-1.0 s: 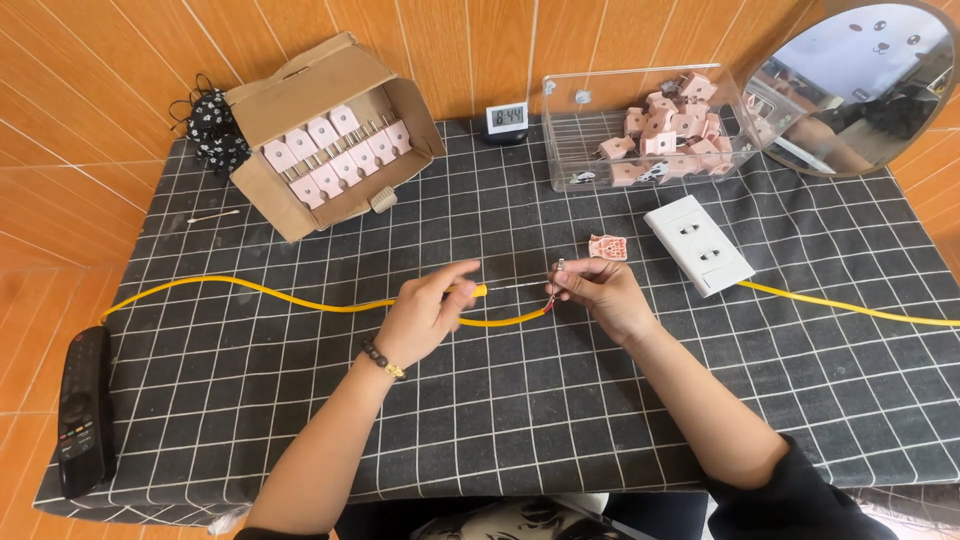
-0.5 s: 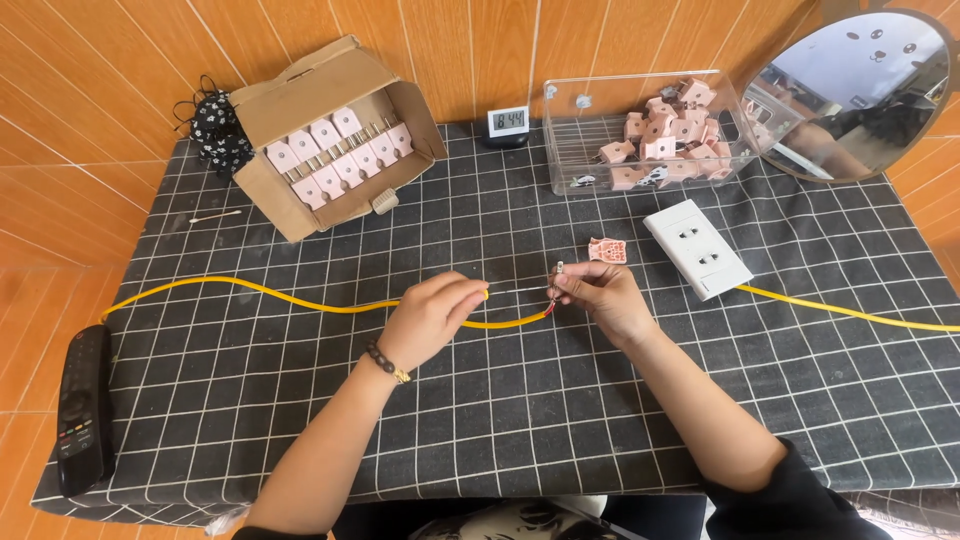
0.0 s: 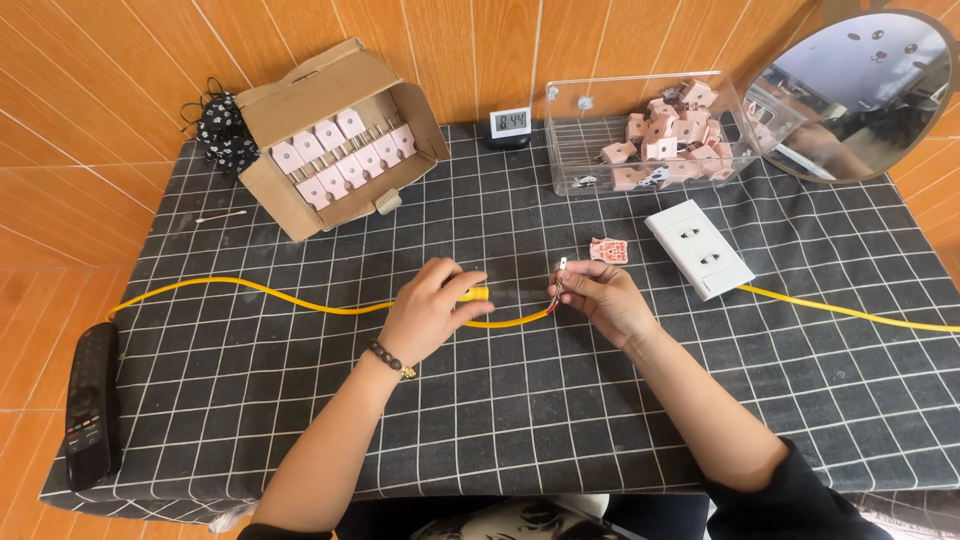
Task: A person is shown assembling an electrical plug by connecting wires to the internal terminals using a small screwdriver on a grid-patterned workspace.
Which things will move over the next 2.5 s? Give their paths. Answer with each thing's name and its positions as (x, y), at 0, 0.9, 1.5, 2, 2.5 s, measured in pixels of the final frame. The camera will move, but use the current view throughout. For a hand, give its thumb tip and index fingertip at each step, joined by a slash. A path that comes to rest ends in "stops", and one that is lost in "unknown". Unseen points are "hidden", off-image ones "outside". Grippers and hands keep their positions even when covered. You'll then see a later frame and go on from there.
yellow-handled screwdriver: (480, 294) (187, 314) (153, 395) (217, 353) (523, 323)
yellow cable with metal plug terminals: (338, 310) (362, 307) (340, 306) stops
left hand: (490, 303)/(482, 280) (175, 294)/(182, 283) (137, 415)/(98, 391) (219, 328)/(204, 296) (520, 320)/(534, 308)
right hand: (560, 275)/(556, 267) (566, 271)/(559, 268) (565, 270)/(559, 266) (564, 272)/(558, 269) (579, 262)/(574, 261)

